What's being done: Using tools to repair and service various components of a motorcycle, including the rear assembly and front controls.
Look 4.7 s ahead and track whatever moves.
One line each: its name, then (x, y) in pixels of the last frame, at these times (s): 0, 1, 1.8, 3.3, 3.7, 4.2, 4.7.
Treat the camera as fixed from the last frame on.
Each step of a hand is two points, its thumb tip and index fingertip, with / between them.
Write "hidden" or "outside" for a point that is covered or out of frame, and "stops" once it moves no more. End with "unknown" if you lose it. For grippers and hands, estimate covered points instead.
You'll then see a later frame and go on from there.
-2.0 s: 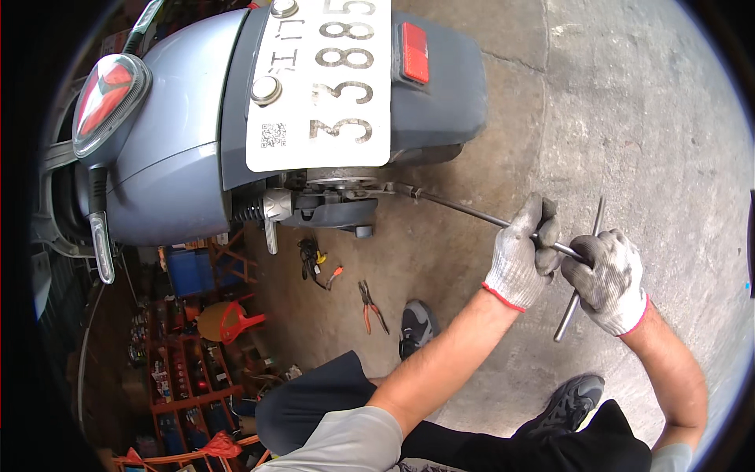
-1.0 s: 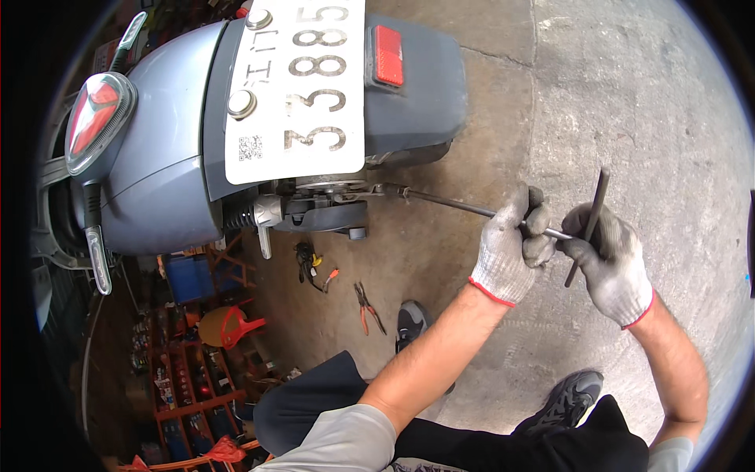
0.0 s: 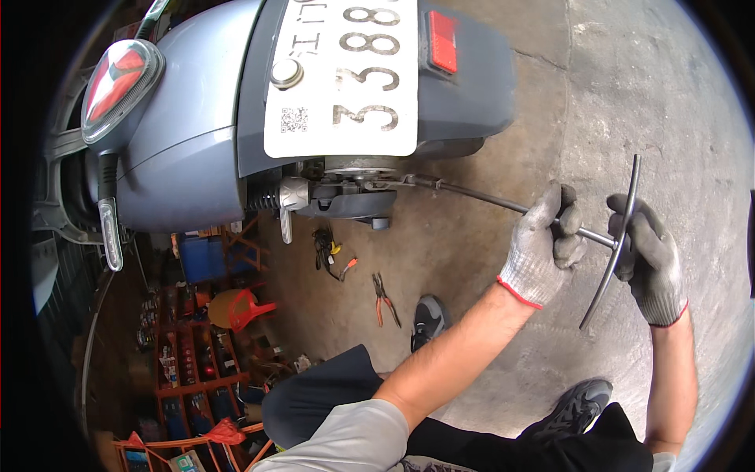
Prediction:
T-handle socket wrench: (523, 210) (535, 208) (520, 210) (512, 277) (519, 264) stops
left hand: (549, 183)/(569, 199) (552, 180)/(571, 193) (548, 189)/(569, 203) (533, 282)/(526, 309) (419, 195)/(429, 193) (405, 181)/(424, 164) (404, 178)/(416, 164)
right hand: (628, 232)/(622, 206) (631, 250)/(633, 227) (620, 310)/(597, 288) (560, 330)/(557, 324) (538, 292)/(546, 276) (424, 184)/(433, 156) (416, 183)/(421, 159)

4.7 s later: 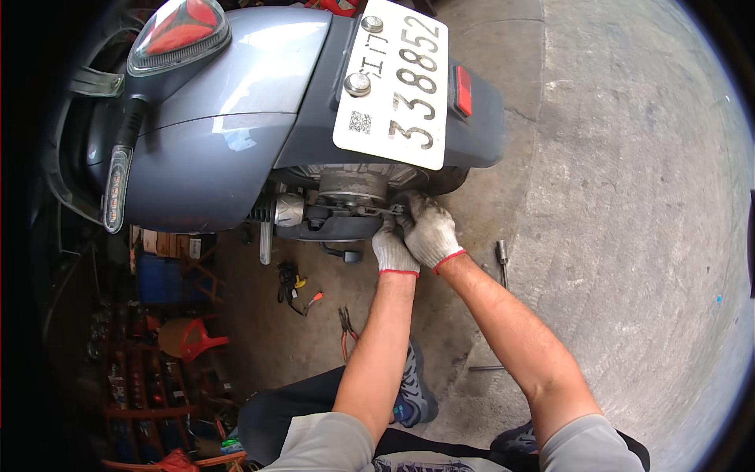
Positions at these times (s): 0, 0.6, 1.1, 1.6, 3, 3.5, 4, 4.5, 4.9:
thin metal brake spring: hidden hidden hidden (377, 283) (362, 288) hidden hidden hidden hidden
left hand: (385, 212)/(397, 200) (402, 218)/(411, 207) (463, 255)/(463, 248) (386, 279)/(374, 283) (433, 264)/(425, 254) (410, 260)/(401, 251) (388, 214)/(394, 205) (394, 221)/(398, 216) (394, 221)/(399, 214)
right hand: (401, 215)/(406, 194) (411, 220)/(414, 193) (446, 217)/(447, 206) (473, 212)/(474, 204) (474, 243)/(480, 230) (469, 225)/(476, 220) (415, 215)/(424, 192) (400, 218)/(405, 198) (404, 219)/(412, 196)

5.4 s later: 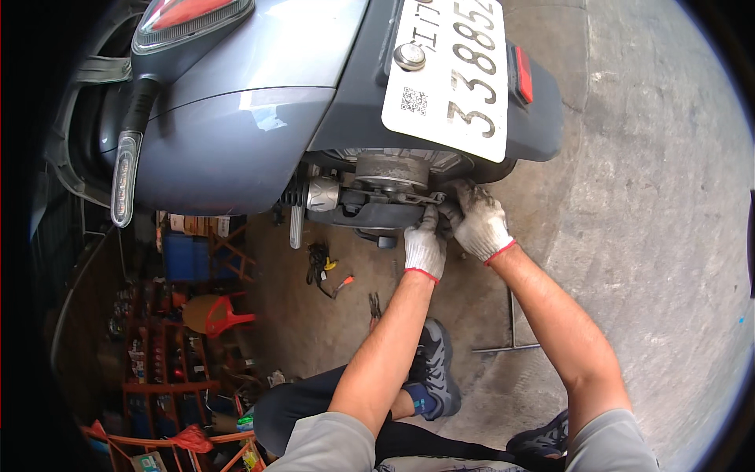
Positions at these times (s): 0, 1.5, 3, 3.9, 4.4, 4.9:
left hand: (433, 208)/(437, 202) (538, 385)/(542, 368) (224, 407)/(230, 405) (131, 227)/(136, 226) (136, 188)/(146, 186) (134, 194)/(143, 193)
right hand: (445, 206)/(454, 182) (558, 219)/(557, 220) (174, 314)/(185, 312) (135, 206)/(141, 203) (141, 205)/(152, 202) (139, 213)/(146, 218)

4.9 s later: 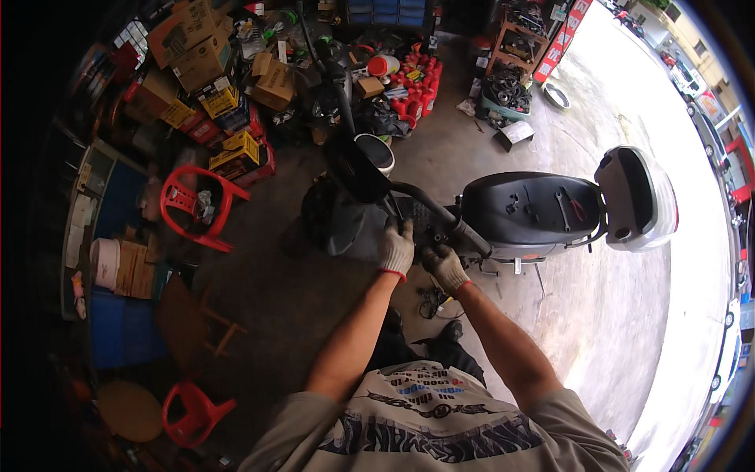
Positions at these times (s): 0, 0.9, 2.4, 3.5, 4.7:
black brake lever assembly: (427, 245) (433, 244) (441, 269) (436, 269) (421, 278)
left hand: (409, 216)/(401, 218) (414, 217)/(413, 214) (423, 224)/(421, 226) (418, 228)/(413, 233) (427, 259)/(422, 254)
right hand: (426, 247)/(424, 257) (431, 245)/(424, 252) (448, 253)/(439, 253) (437, 247)/(432, 259) (531, 221)/(537, 216)

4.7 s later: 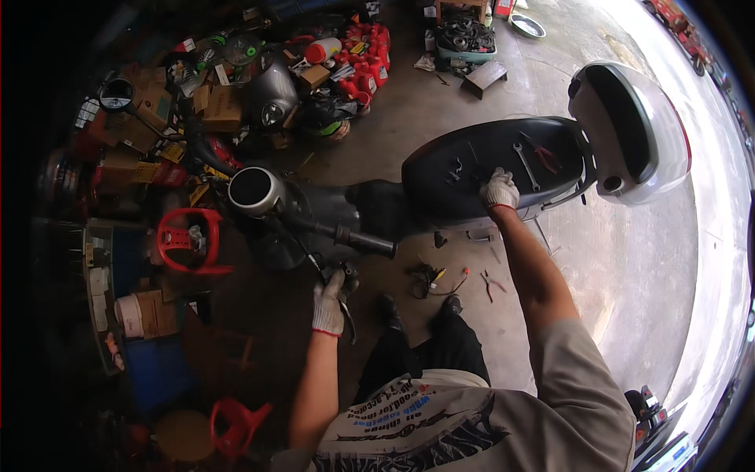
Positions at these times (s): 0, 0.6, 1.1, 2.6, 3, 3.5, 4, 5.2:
black brake lever assembly: (340, 290) (344, 287) (344, 283) (365, 281) (368, 280) (371, 281) (371, 280) (386, 278)
thin hex key: (475, 155) (475, 155) (518, 148) (334, 304) (336, 305) (343, 293) (344, 289) hidden
left hand: (340, 271)/(340, 263) (341, 265)/(341, 259) (344, 264)/(343, 260) (369, 263)/(357, 255) (371, 262)/(359, 253) (375, 262)/(356, 250) (377, 266)/(358, 252) (387, 277)/(378, 263)
right hand: (490, 183)/(498, 175) (508, 166)/(508, 164) (521, 162)/(518, 150) (370, 317)/(358, 300) (368, 317)/(356, 298) (359, 302)/(367, 294) (364, 307)/(369, 295) (355, 294)/(355, 288)

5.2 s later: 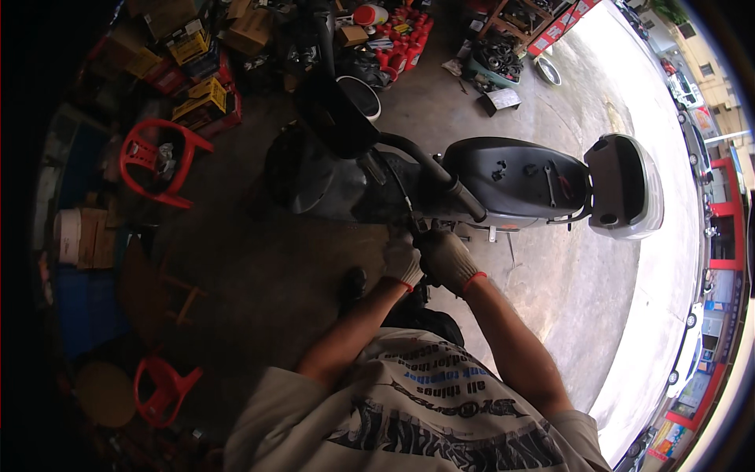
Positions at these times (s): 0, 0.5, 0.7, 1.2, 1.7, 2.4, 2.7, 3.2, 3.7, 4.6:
black brake lever assembly: (420, 245) (419, 244) (416, 252) (421, 233) (411, 227) (399, 235) (392, 239) (399, 239) stops
thin hex key: hidden (458, 230) (523, 211) (510, 165) stops
left hand: (423, 245)/(415, 229) (437, 238)/(425, 226) (423, 229)/(419, 223) (427, 220)/(424, 215) (408, 216)/(409, 208) (390, 219)/(392, 214) (387, 223)/(389, 217) (392, 215)/(395, 215) (391, 222)/(392, 216) (392, 211)/(397, 207)
right hand: (422, 251)/(416, 245) (459, 258)/(452, 251) (514, 228)/(510, 219) (510, 174)/(513, 171) (517, 177)/(523, 170) (402, 200)/(401, 190) (378, 197)/(383, 200) (380, 198)/(384, 201) (389, 200)/(388, 201) (428, 209)/(434, 196)

